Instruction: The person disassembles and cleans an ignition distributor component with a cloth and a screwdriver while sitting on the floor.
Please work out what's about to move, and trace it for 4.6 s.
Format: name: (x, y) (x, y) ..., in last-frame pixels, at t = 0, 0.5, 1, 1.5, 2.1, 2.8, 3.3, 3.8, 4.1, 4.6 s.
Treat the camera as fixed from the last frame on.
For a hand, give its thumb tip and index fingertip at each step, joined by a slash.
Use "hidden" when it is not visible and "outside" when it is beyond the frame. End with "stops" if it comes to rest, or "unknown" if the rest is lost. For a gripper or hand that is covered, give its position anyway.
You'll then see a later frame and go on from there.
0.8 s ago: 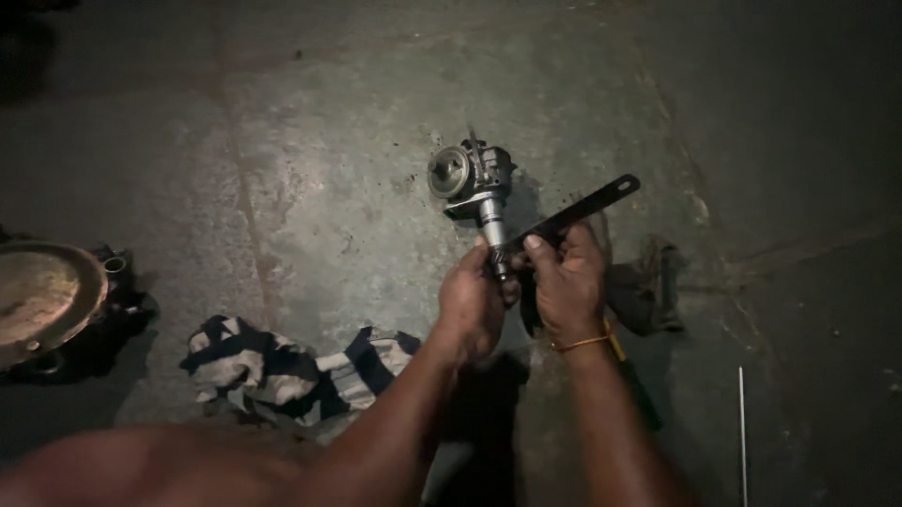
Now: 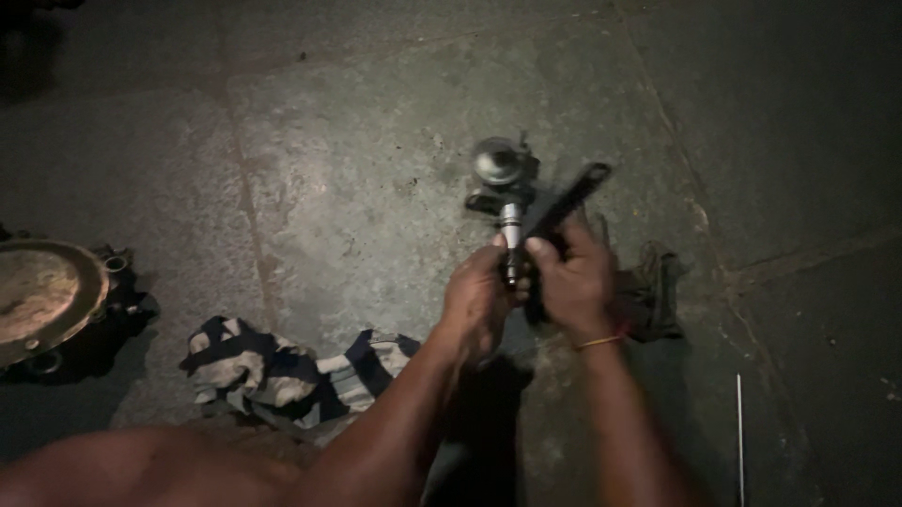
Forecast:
flat black hacksaw blade: (565, 206) (567, 207) (568, 202) (535, 206) (585, 217) (612, 215) (552, 209) (558, 204) (554, 210) (566, 213)
right hand: (528, 239)/(531, 235) (537, 241)/(541, 233) (535, 236)/(540, 229) (523, 243)/(529, 231) (553, 239)/(555, 239) (562, 234)/(568, 231) (524, 249)/(526, 239) (525, 241)/(526, 234) (520, 244)/(523, 245) (532, 238)/(535, 234)

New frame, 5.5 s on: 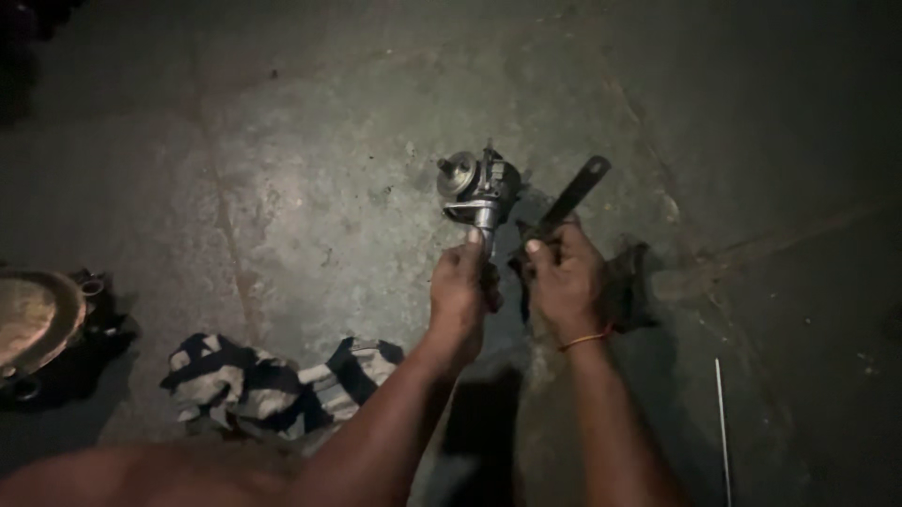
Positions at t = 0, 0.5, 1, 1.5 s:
flat black hacksaw blade: (567, 203) (558, 213) (528, 217) (521, 208)
right hand: (532, 240)/(536, 238) (517, 245)/(521, 243) (499, 248)/(502, 240) (496, 245)/(501, 244)

